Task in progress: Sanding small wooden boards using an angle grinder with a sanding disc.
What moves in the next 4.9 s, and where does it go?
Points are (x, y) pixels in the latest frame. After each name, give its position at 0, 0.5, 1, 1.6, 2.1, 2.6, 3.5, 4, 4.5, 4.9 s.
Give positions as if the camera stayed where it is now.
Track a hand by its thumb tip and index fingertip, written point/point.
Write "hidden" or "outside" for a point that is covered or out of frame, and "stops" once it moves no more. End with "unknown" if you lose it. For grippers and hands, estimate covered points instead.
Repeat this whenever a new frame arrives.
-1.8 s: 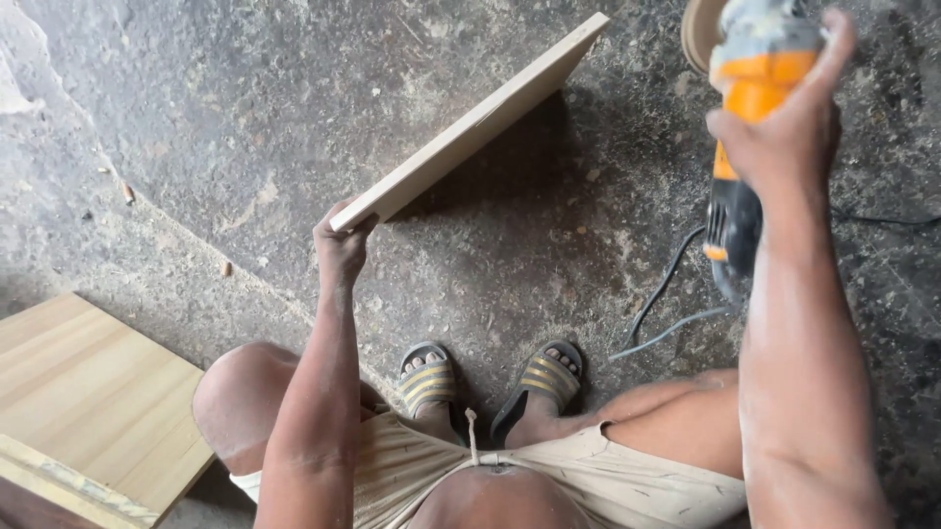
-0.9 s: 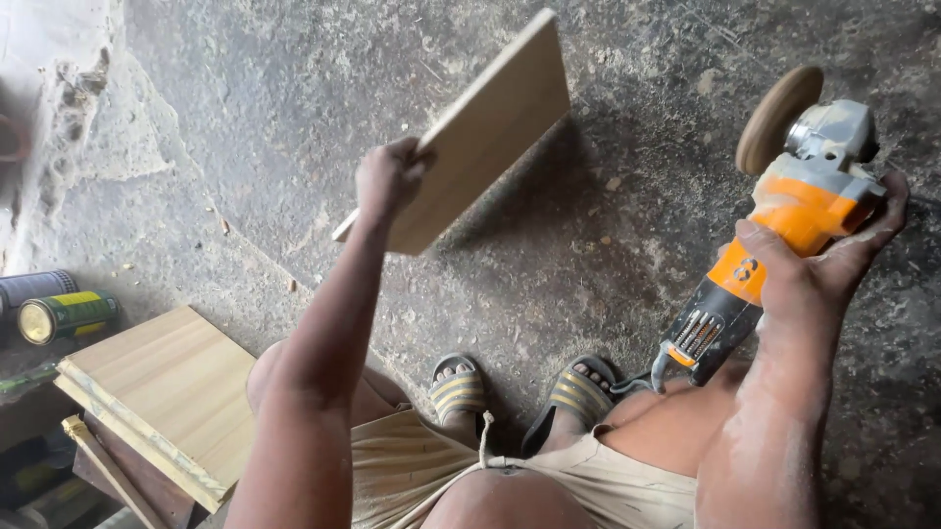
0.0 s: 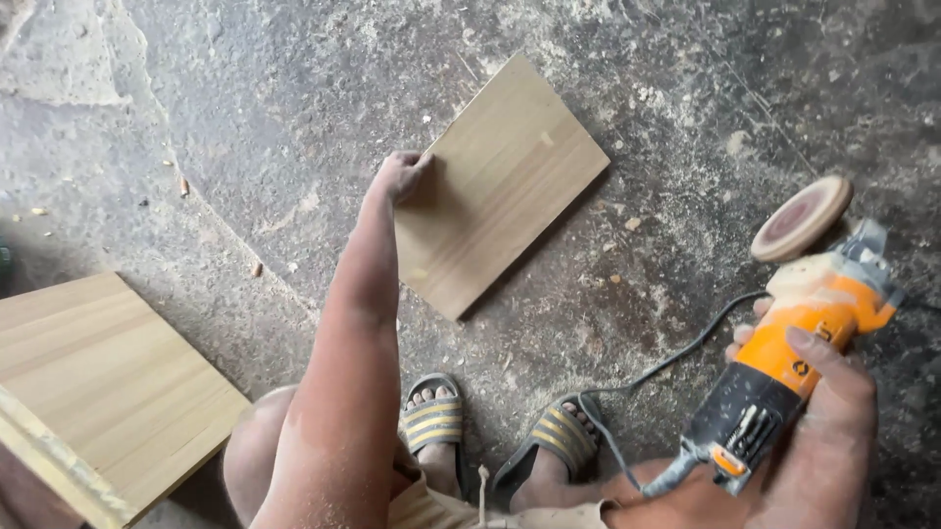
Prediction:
small rectangular wooden board: (493, 185) (486, 168) (474, 168) (492, 167) (475, 174) stops
orange angle grinder with sanding disc: (794, 338) (722, 314) (601, 266) (383, 223) (471, 155) (532, 104) (518, 150) (518, 171) (429, 266) (435, 261)
left hand: (431, 157)/(425, 178) (406, 210)/(378, 155) (455, 287)/(436, 238) (455, 300)/(449, 283) (447, 295)/(443, 271) (447, 296)/(443, 269) (448, 299)/(444, 276) (447, 298)/(437, 270) (321, 189)/(323, 177) (367, 190)/(369, 187)
right hand: (794, 339)/(763, 310) (738, 312)/(703, 284) (577, 281)/(636, 217) (394, 244)/(369, 184) (477, 177)/(471, 104) (529, 133)/(538, 46) (520, 176)/(516, 98) (518, 192)/(523, 120) (428, 283)/(414, 225) (431, 278)/(426, 220)

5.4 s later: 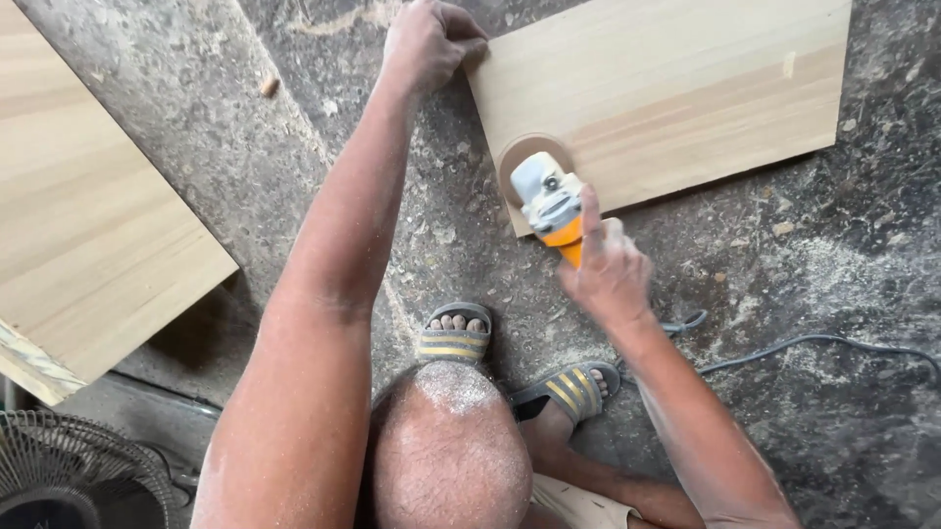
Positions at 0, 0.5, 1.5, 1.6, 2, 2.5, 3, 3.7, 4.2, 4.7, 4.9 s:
small rectangular wooden board: (659, 97) (662, 106) (667, 101) (669, 105) (690, 102) (701, 104) (700, 98) stops
orange angle grinder with sanding disc: (568, 241) (585, 255) (582, 290) (600, 288) (772, 246) (714, 255) (818, 224) (821, 199) (833, 122) (652, 224) (683, 208)
right hand: (567, 255)/(595, 190) (567, 263)/(614, 207) (579, 289)/(614, 245) (593, 289)/(633, 245) (743, 255)/(843, 201) (705, 264)/(757, 204) (787, 234)/(902, 176) (783, 217)/(913, 147) (793, 152)/(913, 84) (660, 241)/(688, 162) (682, 230)/(723, 150)

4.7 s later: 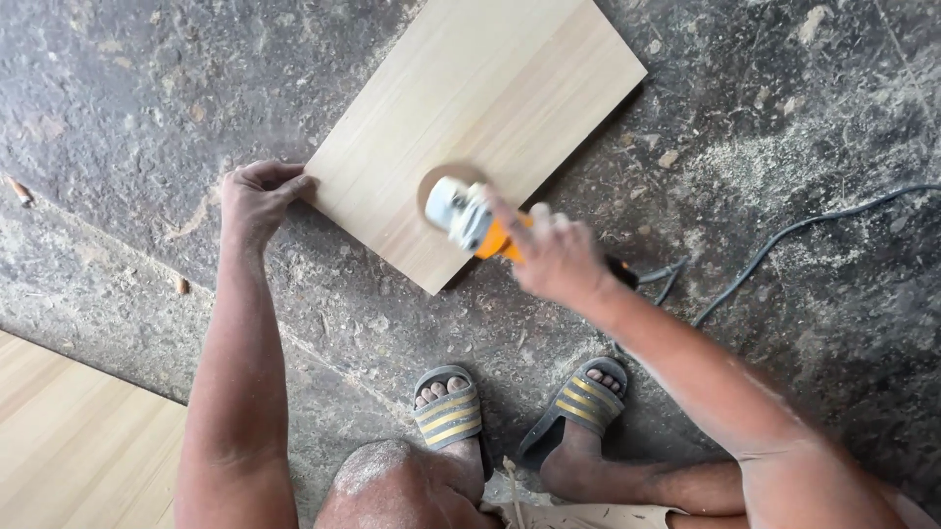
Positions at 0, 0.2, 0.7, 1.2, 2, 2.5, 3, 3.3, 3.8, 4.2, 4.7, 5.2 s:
small rectangular wooden board: (470, 118) (472, 119) (476, 126) (474, 125) (479, 119) (448, 148) (457, 126) (505, 186) (537, 263) (462, 253) (403, 210) (422, 201)
orange angle grinder with sanding disc: (504, 240) (524, 212) (520, 192) (529, 198) (325, 242) (501, 30) (762, 7) (743, 210) (749, 265) (735, 258) (378, 227) (255, 225)
left hand: (314, 181)/(308, 167) (311, 179)/(307, 167) (311, 179)/(309, 166) (310, 180)/(310, 169) (448, 290)/(443, 268) (457, 295)/(439, 256) (400, 217)/(333, 174) (441, 313)/(392, 279) (486, 214)/(454, 136) (372, 203)/(342, 204) (441, 307)/(395, 238) (445, 305)/(412, 250)
right hand: (530, 246)/(490, 181) (545, 225)/(515, 153) (531, 215)/(515, 130) (537, 221)/(530, 142) (329, 262)/(285, 189) (506, 78)/outside (711, 43)/outside (698, 220)/(846, 99) (707, 273)/(864, 171) (695, 269)/(850, 164) (381, 264)/(364, 159) (286, 253)/(209, 169)

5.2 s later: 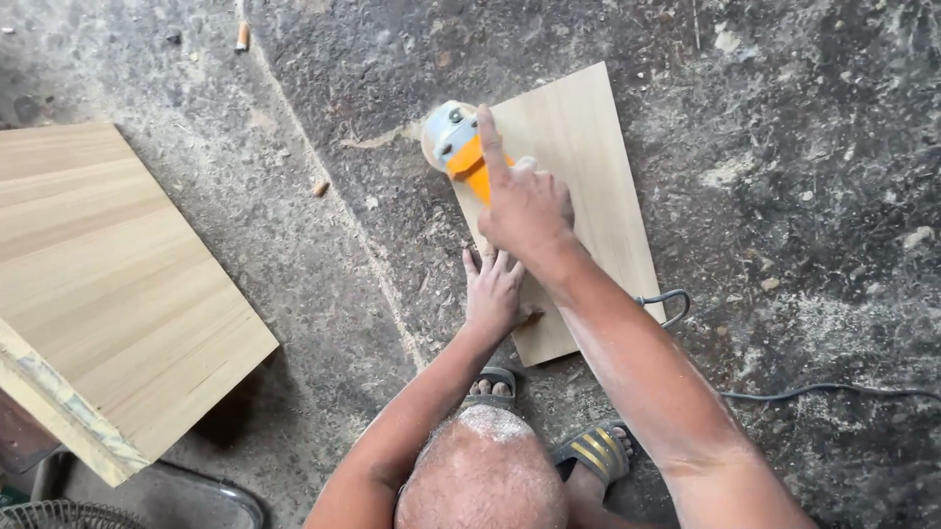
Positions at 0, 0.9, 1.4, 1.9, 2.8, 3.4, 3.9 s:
small rectangular wooden board: (562, 220) (549, 218) (552, 223) (661, 200) (673, 243) (648, 241) (673, 228)
orange angle grinder with sanding disc: (482, 176) (860, 313) outside (890, 442) (600, 224) (816, 231) outside
left hand: (533, 316)/(529, 256) (551, 310)/(557, 223) (524, 313)/(583, 305) (562, 206)/(515, 155) (570, 307)/(581, 274) (553, 304)/(602, 267) (583, 306)/(603, 261)
right hand: (488, 211)/(481, 115) (816, 309)/outside (907, 462)/outside (847, 439)/outside (591, 254)/(626, 165) (789, 258)/(884, 187) outside

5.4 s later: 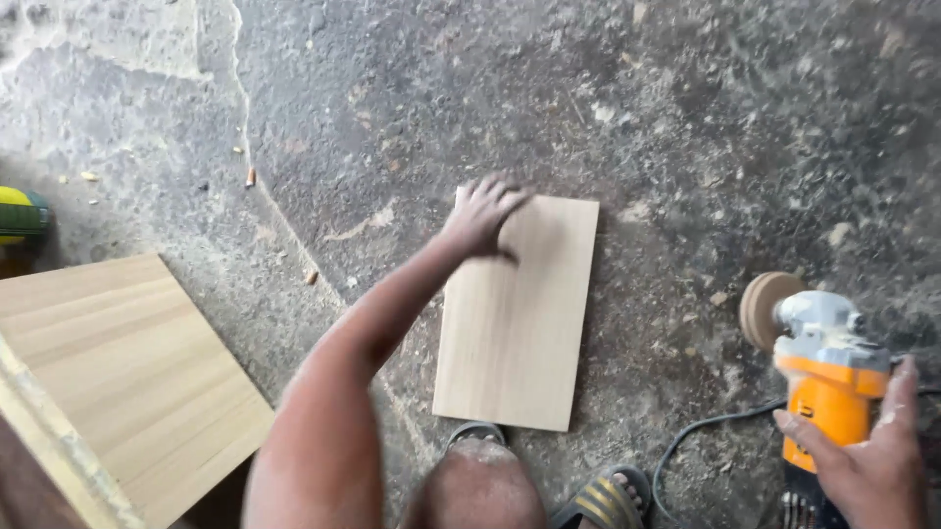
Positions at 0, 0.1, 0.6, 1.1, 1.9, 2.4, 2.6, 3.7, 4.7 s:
small rectangular wooden board: (518, 312) (514, 305) (537, 284) (540, 283) (532, 284) (533, 281) (529, 278) (549, 288) (477, 263)
orange angle grinder with sanding disc: (826, 408) (821, 402) (673, 329) (467, 225) (589, 192) (771, 296) (843, 407) (880, 422) (852, 411)
left hand: (511, 276)/(526, 199) (493, 309)/(483, 235) (527, 367)/(506, 308) (523, 321)/(517, 282) (514, 337)/(523, 270) (518, 342)/(521, 268) (538, 334)/(602, 268) (520, 310)/(538, 305) (458, 388)/(481, 334)
right hand: (784, 414)/(917, 362) (781, 409)/(914, 354) (641, 344)/(715, 268) (471, 251)/(476, 176) (580, 224)/(616, 143) (734, 301)/(848, 229) (804, 408)/outside (850, 416)/outside (823, 410)/(880, 354)

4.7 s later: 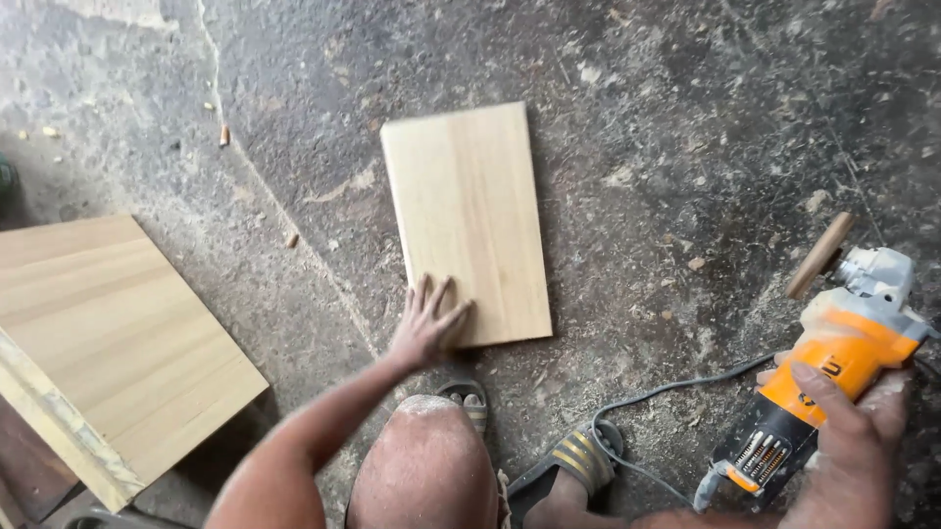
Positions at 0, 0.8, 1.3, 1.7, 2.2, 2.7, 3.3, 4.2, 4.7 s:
small rectangular wooden board: (468, 228) (476, 131) (471, 132) stops
orange angle grinder with sanding disc: (826, 367) (589, 257) (391, 171) (401, 166) (396, 167) (402, 213) (438, 239) (478, 267) (455, 252)
left hand: (449, 352)/(472, 299) (433, 246)/(396, 209) (438, 262)/(388, 214) (436, 259)/(381, 215) (440, 263)/(374, 219) (438, 264)/(367, 218) (407, 243)/(370, 218) (359, 175)/(339, 147) (332, 199)/(318, 174)
right hand: (799, 367)/(856, 314) (565, 268)/(621, 196) (399, 200)/(384, 126) (406, 191)/(393, 118) (405, 194)/(383, 120) (416, 229)/(392, 161) (447, 258)/(432, 192) (482, 289)/(480, 226) (461, 264)/(454, 208)

